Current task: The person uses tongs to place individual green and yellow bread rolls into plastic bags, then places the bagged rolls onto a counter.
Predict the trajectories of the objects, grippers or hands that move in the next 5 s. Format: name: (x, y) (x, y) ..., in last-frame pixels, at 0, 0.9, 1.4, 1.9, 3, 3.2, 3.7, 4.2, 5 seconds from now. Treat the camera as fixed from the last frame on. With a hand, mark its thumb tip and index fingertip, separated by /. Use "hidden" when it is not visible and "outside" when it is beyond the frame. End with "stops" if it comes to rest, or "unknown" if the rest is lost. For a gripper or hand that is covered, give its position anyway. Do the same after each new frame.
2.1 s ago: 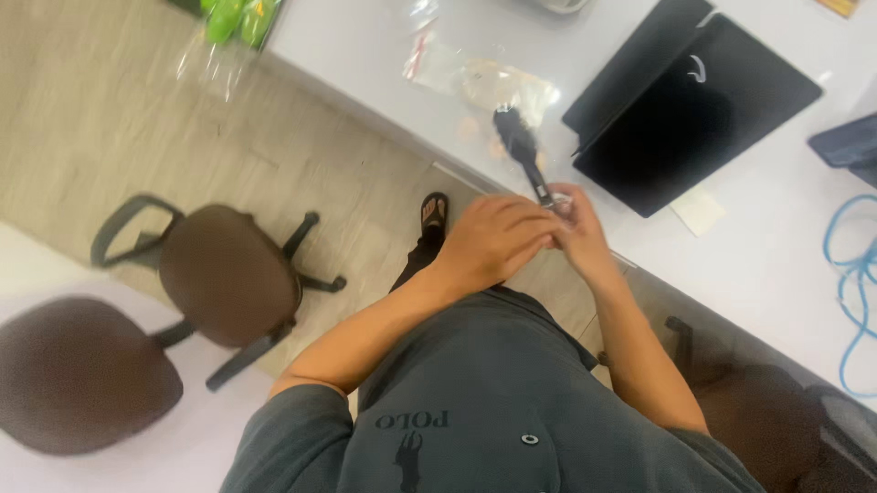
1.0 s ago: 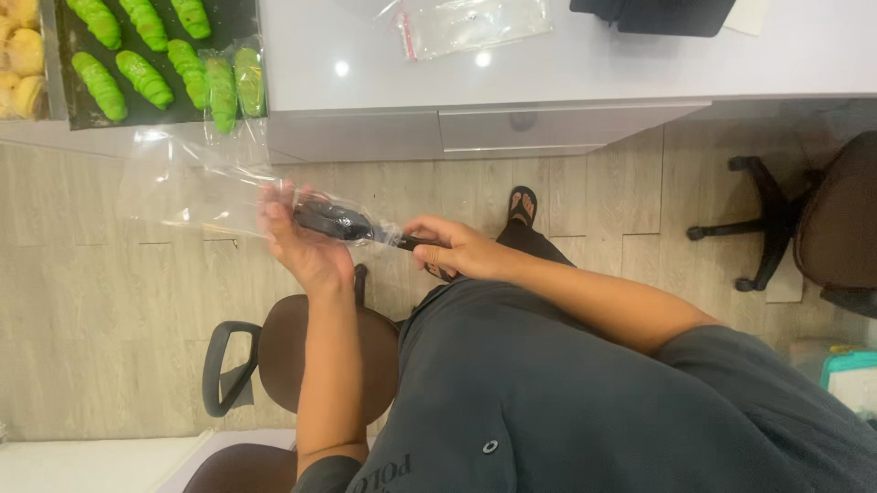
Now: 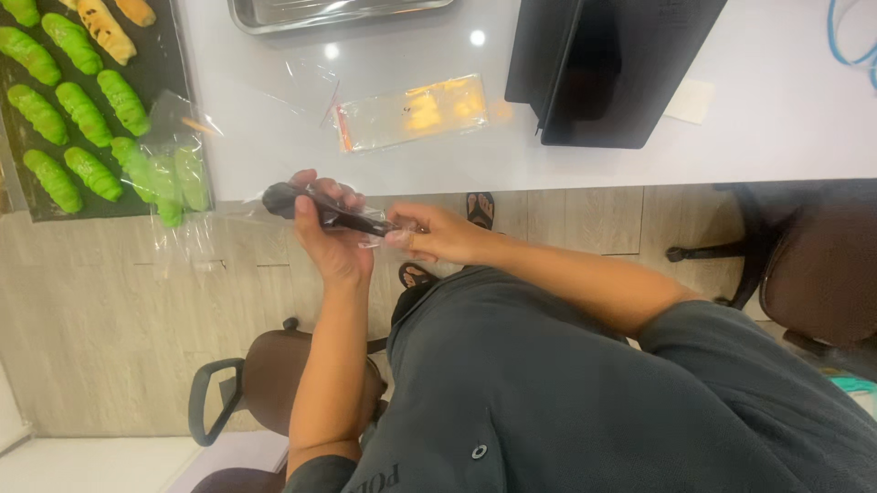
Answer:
black tongs: (336, 215) (354, 109) (177, 113) (175, 111) (127, 130) (207, 165) (386, 166) (361, 246) (314, 341)
clear plastic bag: (247, 178) (101, 304) (21, 379) outside (21, 320) (96, 243) (211, 191) (180, 283) (174, 329)
green bread roll: (123, 100) hidden hidden hidden (85, 141) (135, 176) (310, 188) (283, 261) (212, 331)
left hand: (297, 196)/(307, 176) (118, 293)/(140, 275) (49, 370)/(72, 352) (27, 380)/(48, 365) (31, 309)/(52, 296) (40, 249)/(90, 220) (154, 194)/(190, 177) (148, 269)/(183, 243) (180, 326)/(192, 301)
right hand: (391, 237)/(385, 239) (388, 133)/(394, 139) (181, 132)/(208, 114) (183, 137)/(193, 102) (157, 145)/(172, 138) (243, 177)/(245, 158) (417, 182)/(409, 153) (386, 264)/(381, 234) (326, 368)/(332, 339)

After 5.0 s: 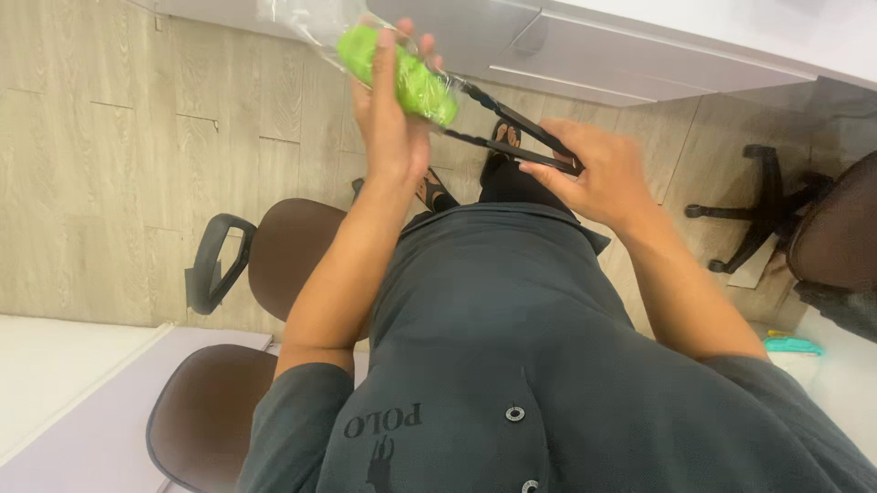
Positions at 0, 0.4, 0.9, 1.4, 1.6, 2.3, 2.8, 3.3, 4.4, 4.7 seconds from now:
black tongs: (514, 130) (485, 122) (476, 99) outside outside outside outside outside outside outside
clear plastic bag: (363, 48) (342, 52) (356, 30) outside outside outside stops
green bread roll: (400, 75) (333, 46) (335, 12) outside outside outside stops
left hand: (383, 39)/(378, 24) (376, 58)/(356, 39) (348, 4)/outside outside outside outside outside outside outside outside
right hand: (525, 166)/(538, 132) (513, 154)/(524, 127) (507, 140)/(510, 115) outside outside outside outside outside outside outside

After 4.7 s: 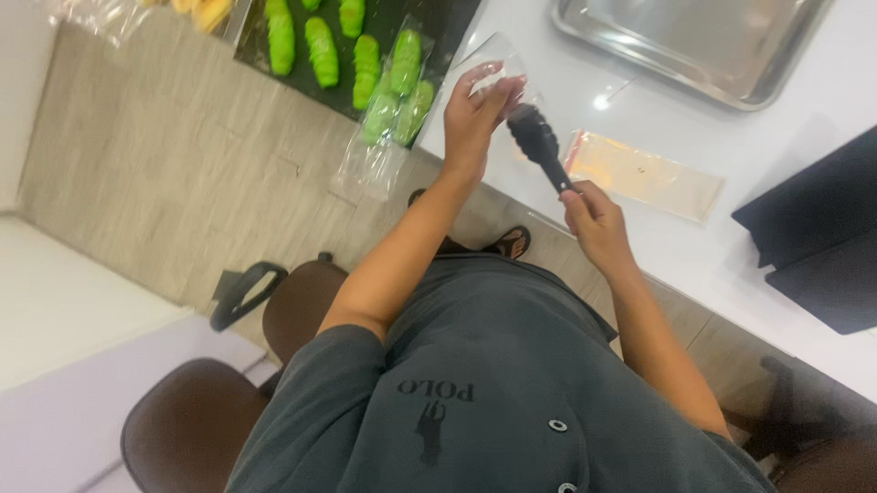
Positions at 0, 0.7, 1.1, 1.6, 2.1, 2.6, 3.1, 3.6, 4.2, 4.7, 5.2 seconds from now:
black tongs: (545, 153) (539, 140) (506, 118) (367, 121) outside outside outside outside outside outside outside
clear plastic bag: (493, 75) (535, 103) (501, 95) (224, 59) (158, 72) (148, 80) (147, 74) (161, 87) (169, 85) (181, 90) (181, 95)
left hand: (507, 82)/(498, 68) (552, 174)/(546, 149) (521, 157)/(519, 138) (225, 43)/(231, 30) (158, 61)/(170, 63) (137, 68)/(153, 68) (143, 64)/(152, 68) (155, 76)/(164, 79) (165, 75)/(170, 78) (172, 79)/(178, 82) (175, 86)/(181, 88)
right hand: (566, 194)/(558, 199) (561, 184)/(552, 193) (526, 160)/(515, 177) (393, 152)/(395, 158) (429, 14)/(455, 20) (426, 13)/(454, 22) outside (428, 2)/outside (431, 9)/(463, 2) outside/(424, 32) outside/(385, 15)

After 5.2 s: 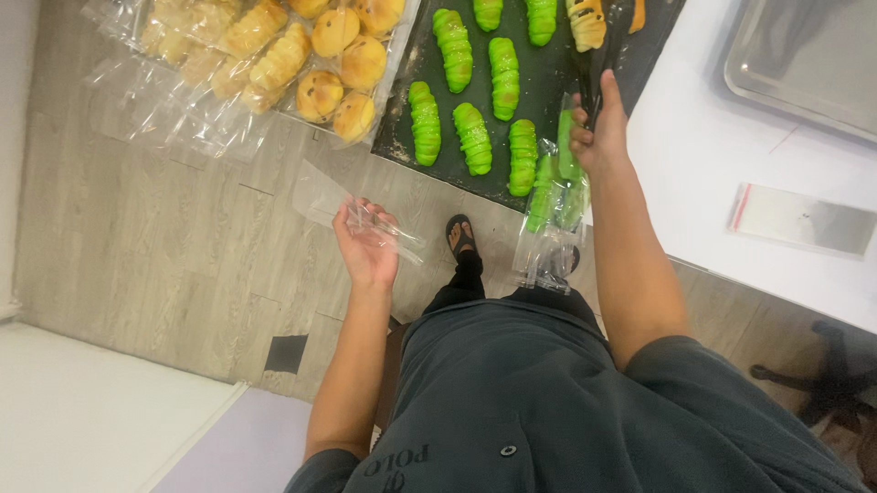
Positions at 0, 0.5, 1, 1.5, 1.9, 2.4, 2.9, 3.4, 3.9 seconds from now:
black tongs: (596, 68) (593, 49) (608, 129) (635, 239) (692, 278) (674, 374) (676, 479) outside outside
clear plastic bag: (354, 212) (358, 222) (435, 118) (536, 117) (571, 192) (585, 317) (592, 408) (702, 418) (775, 456)
yellow chocolate-striped bread roll: (586, 21) (579, 14) (567, 91) (597, 214) (641, 256) (621, 343) (618, 429) (717, 441) (759, 443)
left hand: (347, 204)/(352, 204) (348, 214)/(353, 213) (413, 82)/(425, 80) (565, 111)/(565, 110) (614, 224)/(590, 186) (635, 381)/(612, 333) outside/(630, 436) outside/(774, 469) outside
right hand: (608, 71)/(578, 100) (609, 33)/(576, 63) (629, 162)/(598, 175) (677, 275)/(649, 274) (746, 310)/(718, 313) (731, 402)/(699, 391) outside outside outside

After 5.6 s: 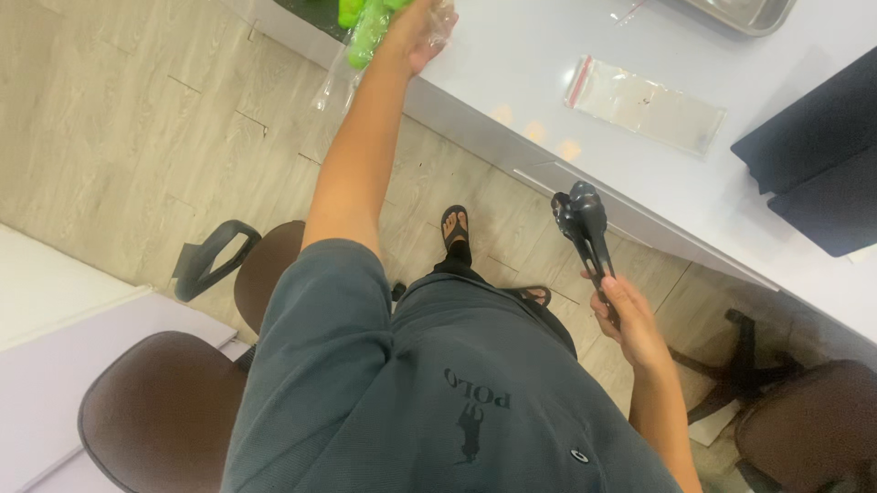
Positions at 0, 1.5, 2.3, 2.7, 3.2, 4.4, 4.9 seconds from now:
black tongs: (589, 240) (754, 195) (698, 141) (698, 145) (705, 205) (485, 348) (426, 338)
clear plastic bag: (432, 21) hidden outside stops
clear plastic bag: hidden hidden (593, 8) outside (616, 118) (445, 340) (408, 339)
left hand: outside outside (556, 31)/outside (565, 2)/(559, 17) (624, 135)/(613, 125) (508, 453)/(509, 441) (450, 397)/(452, 363)
right hand: (607, 277)/(579, 275) (782, 238)/(742, 237) (689, 183)/(665, 176) (697, 189)/(669, 194) (724, 248)/(702, 237) (516, 396)/(512, 382) (461, 387)/(455, 385)

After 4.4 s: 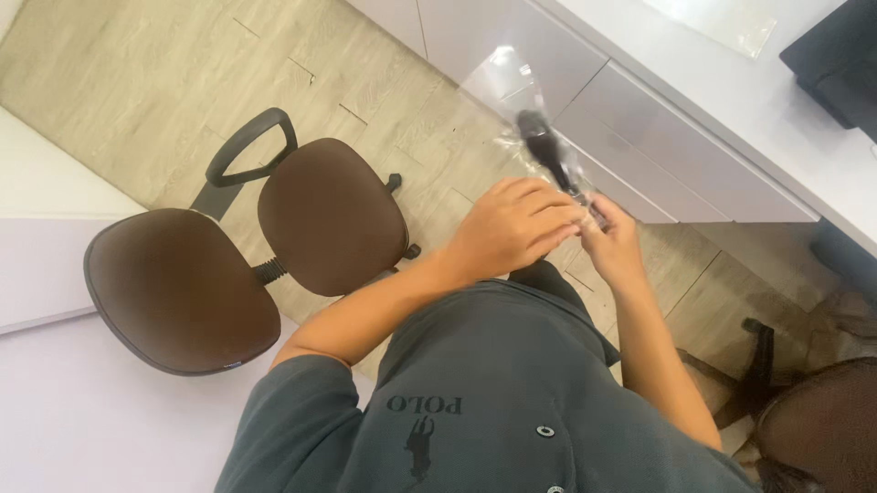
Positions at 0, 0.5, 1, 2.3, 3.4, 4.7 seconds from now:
black tongs: (551, 157) (493, 137) (504, 43) outside outside outside
clear plastic bag: (521, 116) (483, 114) outside outside outside outside
left hand: (575, 229)/(578, 211) (526, 150)/(524, 141) outside outside outside outside
right hand: (576, 211)/(571, 201) (520, 195)/(512, 200) (537, 72)/(523, 84) outside outside outside

